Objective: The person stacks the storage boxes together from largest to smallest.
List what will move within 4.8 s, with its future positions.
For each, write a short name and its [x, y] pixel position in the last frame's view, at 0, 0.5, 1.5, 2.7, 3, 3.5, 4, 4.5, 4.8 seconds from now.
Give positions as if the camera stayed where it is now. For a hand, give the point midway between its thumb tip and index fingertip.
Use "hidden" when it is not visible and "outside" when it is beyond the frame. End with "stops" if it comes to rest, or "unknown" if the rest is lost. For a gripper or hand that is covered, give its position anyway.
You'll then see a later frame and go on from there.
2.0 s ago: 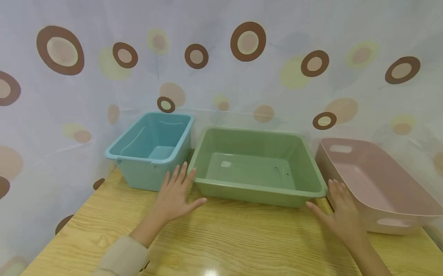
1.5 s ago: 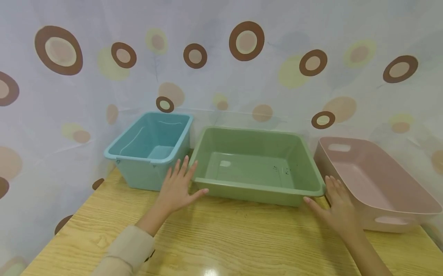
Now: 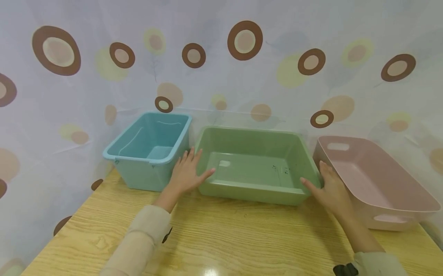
left hand: [213, 158] [214, 154] [211, 152] [203, 154] stops
right hand: [313, 168] [310, 165] [304, 160] [308, 167] [309, 166] [308, 167] stops

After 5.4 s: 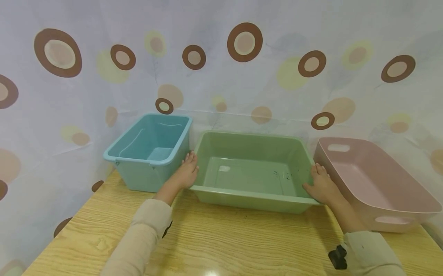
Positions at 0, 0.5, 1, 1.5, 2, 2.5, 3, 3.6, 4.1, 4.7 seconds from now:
large green plastic tub: [253, 172] [252, 172] [253, 174] [252, 176] [252, 176] [252, 178] [251, 178] [251, 180] stops

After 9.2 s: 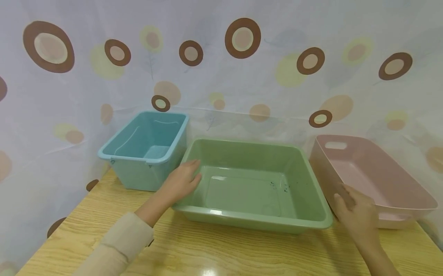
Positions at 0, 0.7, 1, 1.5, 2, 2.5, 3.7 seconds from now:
left hand: [207, 166] [232, 156] [238, 153] [251, 150] [266, 151] [288, 158] [308, 172]
right hand: [340, 187] [379, 194] [394, 196] [398, 196] [395, 192] [396, 193] [401, 197]

